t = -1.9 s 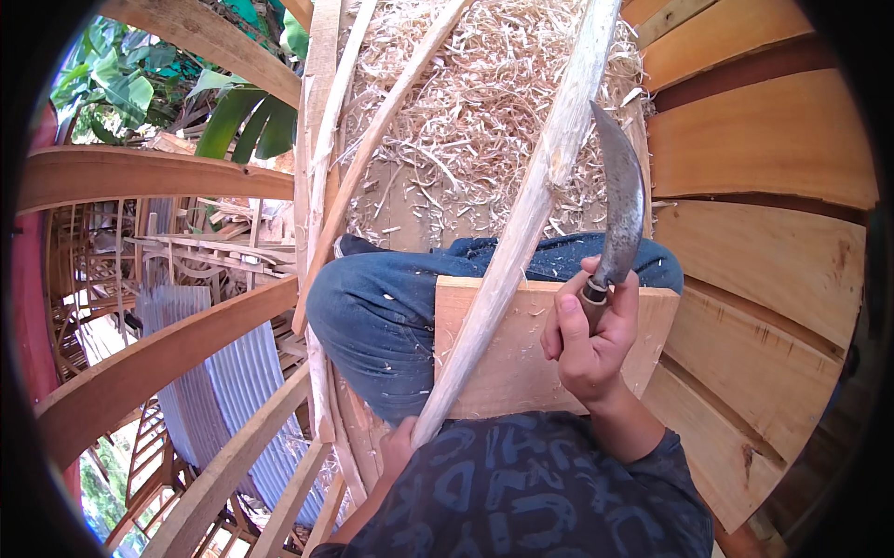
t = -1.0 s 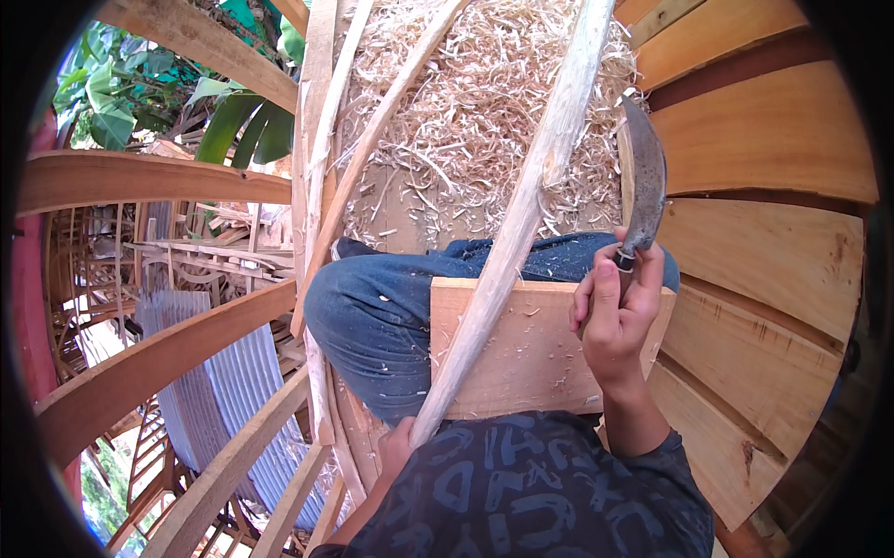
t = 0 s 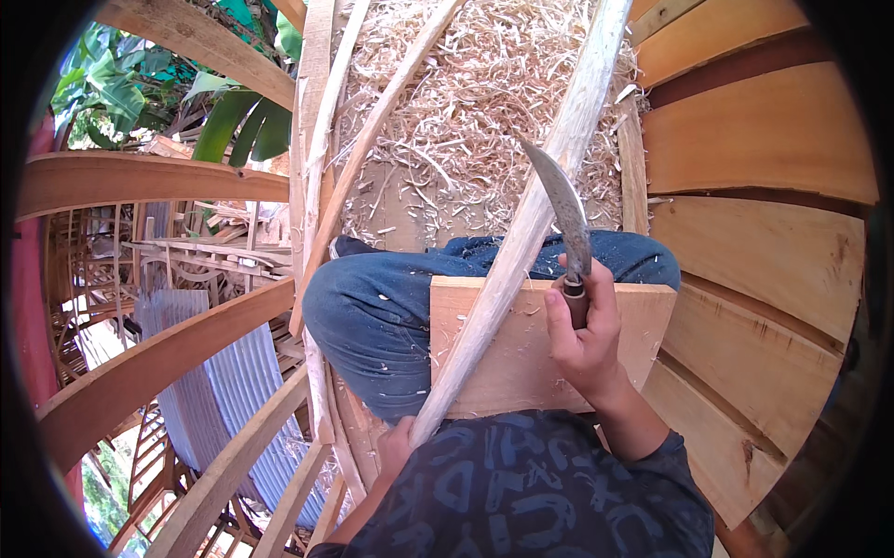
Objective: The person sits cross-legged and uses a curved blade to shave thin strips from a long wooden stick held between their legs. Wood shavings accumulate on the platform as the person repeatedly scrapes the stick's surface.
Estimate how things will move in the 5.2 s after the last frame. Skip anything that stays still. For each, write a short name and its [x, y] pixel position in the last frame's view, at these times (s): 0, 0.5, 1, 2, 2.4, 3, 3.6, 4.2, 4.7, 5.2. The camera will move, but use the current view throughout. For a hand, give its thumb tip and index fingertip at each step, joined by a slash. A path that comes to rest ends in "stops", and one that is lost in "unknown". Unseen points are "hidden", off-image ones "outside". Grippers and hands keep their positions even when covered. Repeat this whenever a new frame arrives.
curved knife with dark handle: [574, 237] [523, 272] [515, 308] [569, 253] [528, 285] [524, 283] [532, 258] [527, 292] [522, 305] [543, 278]
right hand: [549, 298]/[569, 258] [538, 303]/[556, 305] [520, 334]/[560, 338] [563, 286]/[606, 302] [543, 293]/[589, 302] [540, 289]/[588, 297] [544, 285]/[580, 288] [538, 314]/[577, 321] [542, 315]/[585, 321] [544, 297]/[597, 302]

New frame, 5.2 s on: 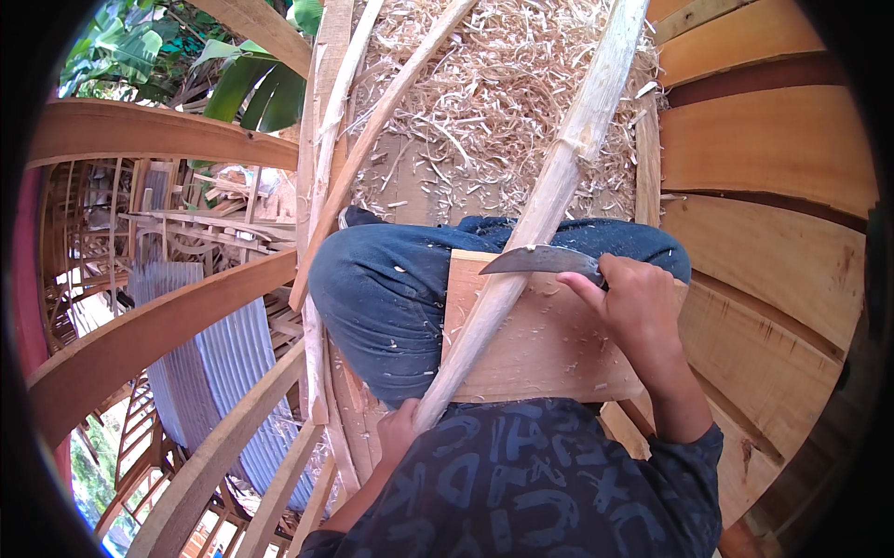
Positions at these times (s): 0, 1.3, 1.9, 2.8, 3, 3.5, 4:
curved knife with dark handle: [562, 261] [558, 247] [559, 226] [577, 197] [564, 202] [532, 242] [541, 262]
long thick pale wooden stick: [546, 204] [543, 194] [536, 194] [537, 183] [536, 183] [545, 191] [555, 193]
right hand: [562, 280]/[613, 289] [554, 273]/[603, 283] [554, 253]/[607, 267] [575, 217]/[627, 235] [561, 236]/[611, 248] [559, 223]/[605, 242] [559, 321]/[560, 318]

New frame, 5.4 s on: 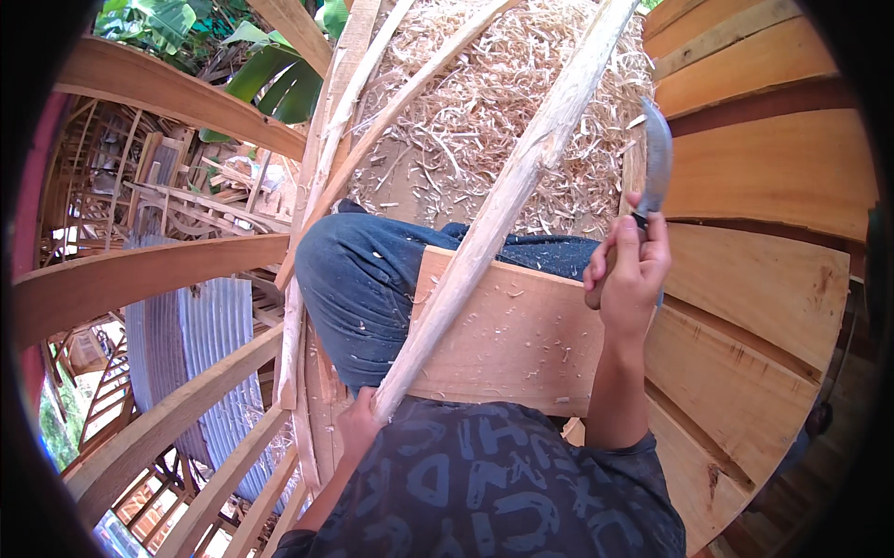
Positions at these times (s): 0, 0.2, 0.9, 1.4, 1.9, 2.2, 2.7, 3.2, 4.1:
curved knife with dark handle: [654, 188] [577, 211] [618, 237] [516, 267] [521, 270] [538, 256] [522, 251] [568, 202] [560, 192]
long thick pale wooden stick: [508, 193] [507, 195] [503, 203] [506, 205] [520, 220] [525, 216] [523, 218] [532, 209] [527, 173]
right hand: [616, 224]/[611, 201] [571, 260]/[555, 242] [575, 278]/[577, 280] [518, 291]/[537, 303] [522, 291]/[568, 304] [542, 277]/[586, 292] [536, 264]/[567, 270] [570, 228]/[588, 248] [552, 223]/[585, 248]

